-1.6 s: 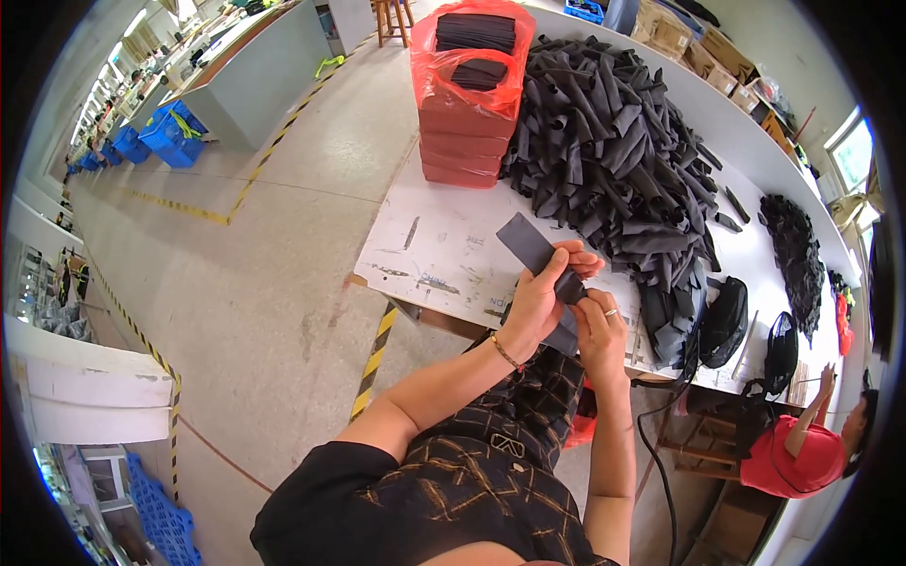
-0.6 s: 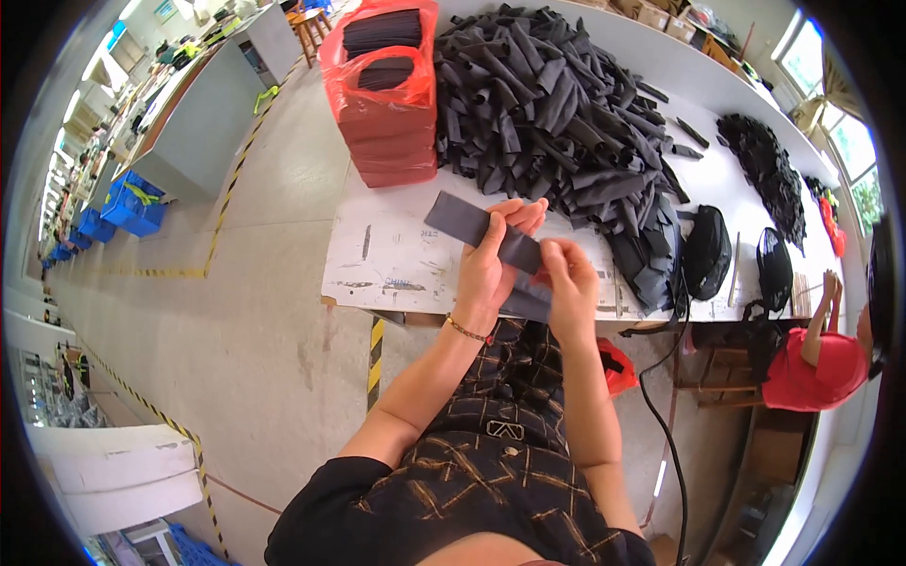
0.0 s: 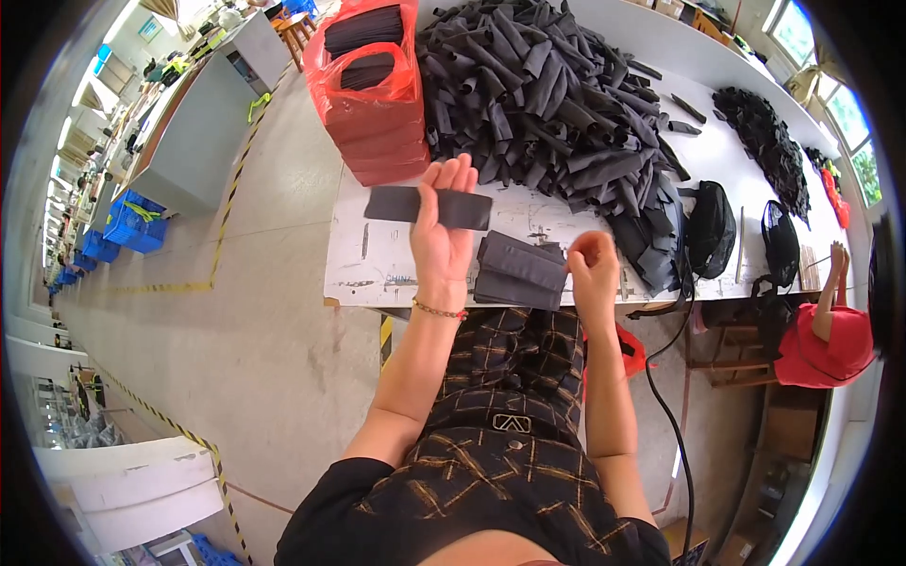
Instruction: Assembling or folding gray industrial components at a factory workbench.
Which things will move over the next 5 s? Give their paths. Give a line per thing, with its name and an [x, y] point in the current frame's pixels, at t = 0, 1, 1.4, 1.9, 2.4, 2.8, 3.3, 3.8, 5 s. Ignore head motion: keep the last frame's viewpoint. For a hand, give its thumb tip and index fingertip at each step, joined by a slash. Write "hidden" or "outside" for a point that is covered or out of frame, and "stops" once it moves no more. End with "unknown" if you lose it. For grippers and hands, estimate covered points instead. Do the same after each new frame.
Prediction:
gray fabric sleeve: [429, 208] [400, 187] [442, 206] [476, 235] [499, 220] [518, 212] [552, 230] [518, 283] [521, 277]
left hand: [414, 188]/[435, 167] [386, 165]/[407, 146] [436, 183]/[458, 169] [426, 204]/[439, 195] [484, 223]/[493, 223] [527, 262]/[526, 269] [483, 233]/[494, 232] [475, 275]/[482, 290] [577, 169]/[569, 166]
right hand: [570, 248]/[574, 242] [484, 346]/[486, 341] [493, 220]/[494, 208] [520, 266]/[521, 258] [557, 251]/[551, 232] [544, 250]/[541, 244] [580, 258]/[573, 251] [551, 297]/[550, 289] [618, 248]/[635, 232]

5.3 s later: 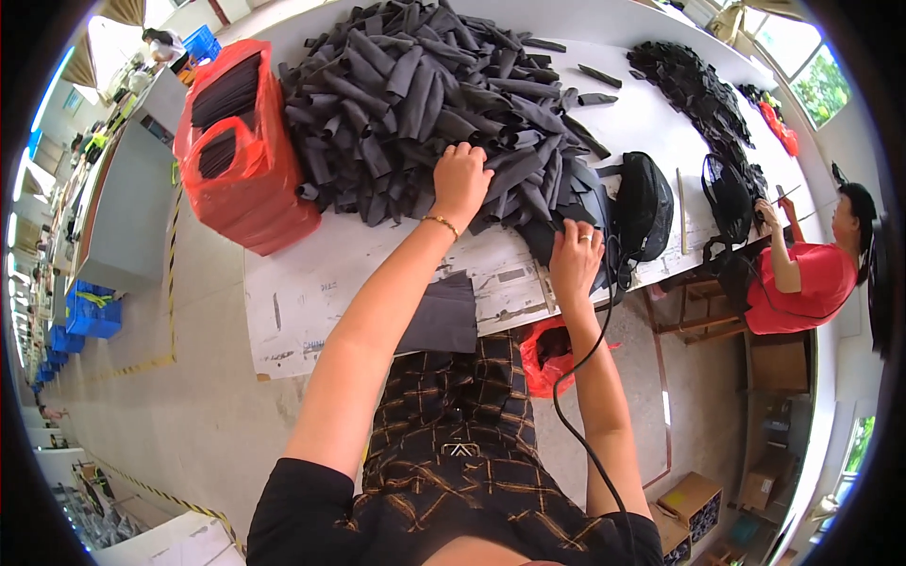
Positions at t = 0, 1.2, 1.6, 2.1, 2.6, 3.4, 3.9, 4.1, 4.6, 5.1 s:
gray fabric sleeve: [460, 143] [384, 244] [375, 248] [384, 249] [386, 255] [367, 276] [375, 277] [377, 280] [377, 280] [371, 274]
flat dark insert strip: [542, 239] [466, 279] [460, 285] [444, 279] [444, 270] [425, 299] hidden hidden hidden hidden
left hand: [489, 167]/[482, 161] [389, 251]/[400, 245] [382, 247]/[392, 245] [391, 251]/[402, 244] [406, 263]/[404, 248] [391, 262]/[416, 253] [369, 258]/[386, 244] [378, 262]/[397, 253] [382, 265]/[402, 255] [360, 262]/[385, 242]
right hand: [556, 237]/[569, 223] [466, 303]/[488, 292] [458, 308]/[470, 276] [456, 298]/[455, 269] [462, 280]/[452, 263] [425, 305]/[426, 296] [442, 300]/[444, 294] [438, 302]/[440, 296] [437, 298]/[439, 292] [442, 278]/[440, 273]

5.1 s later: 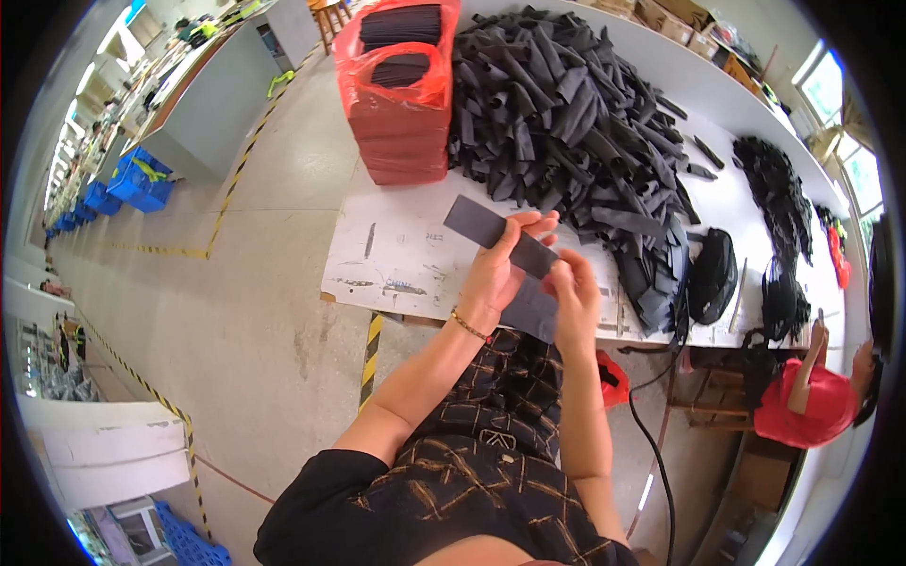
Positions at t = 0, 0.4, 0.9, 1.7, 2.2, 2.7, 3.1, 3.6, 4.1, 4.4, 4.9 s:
gray fabric sleeve: [501, 236] [516, 253] [525, 273] [543, 310] [541, 322] [539, 305] [506, 293] [528, 304] stops
gray fabric sleeve: [628, 221] [628, 221] [628, 221] [628, 221] [628, 221] [628, 221] [628, 221] [628, 221] [635, 221] [635, 226] [596, 185]
left hand: [503, 221]/[529, 214] [484, 232]/[492, 241] [496, 243]/[498, 245] [530, 273]/[530, 272] [531, 272]/[540, 275] [528, 288]/[528, 291] [487, 289]/[488, 285] [509, 286]/[488, 287] [631, 227]/[632, 210] [624, 213]/[621, 201] [584, 191]/[581, 192]
right hand: [559, 264]/[555, 261] [538, 297]/[540, 287] [552, 290]/[550, 289] [560, 281]/[552, 282] [555, 281]/[559, 290] [562, 279]/[556, 282] [549, 315]/[547, 306] [563, 301]/[572, 292] [663, 268]/[667, 265] [665, 267]/[666, 266] [639, 301]/[653, 282]

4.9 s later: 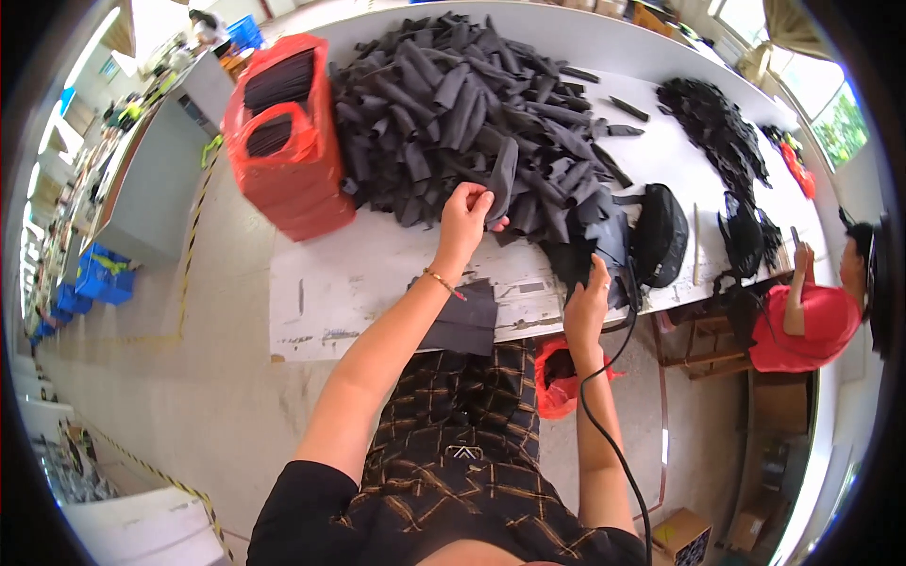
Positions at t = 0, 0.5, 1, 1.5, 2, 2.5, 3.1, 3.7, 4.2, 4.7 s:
gray fabric sleeve: [501, 181] [450, 230] [443, 259] [542, 274] [496, 261] [482, 267] [449, 266] [436, 278] [434, 282] [425, 276]
flat dark insert strip: [580, 269] [549, 285] [537, 298] [553, 334] [548, 325] [528, 305] [505, 320] hidden hidden hidden
left hand: [490, 191]/[488, 193] [454, 247]/[449, 230] [440, 237]/[448, 243] [546, 272]/[544, 270] [504, 256]/[500, 244] [488, 261]/[488, 252] [481, 268]/[499, 256] [470, 278]/[491, 274] [446, 273]/[473, 270] [434, 262]/[463, 259]
right hand: [584, 286]/[593, 262] [553, 301]/[566, 305] [536, 321]/[556, 307] [552, 352]/[568, 344] [547, 344]/[559, 318] [548, 322]/[543, 300] [502, 331]/[515, 297] [489, 323]/[494, 316] [490, 316]/[491, 311] [474, 303]/[482, 300]

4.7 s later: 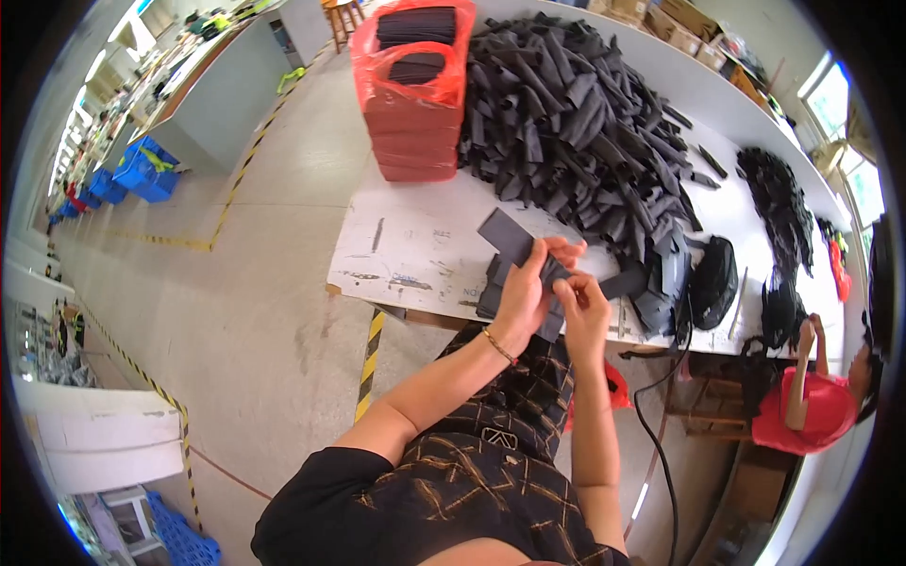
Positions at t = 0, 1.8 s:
left hand: [537, 239]/[562, 244] [495, 229]/[500, 237]
right hand: [558, 288]/[564, 287] [567, 294]/[581, 263]

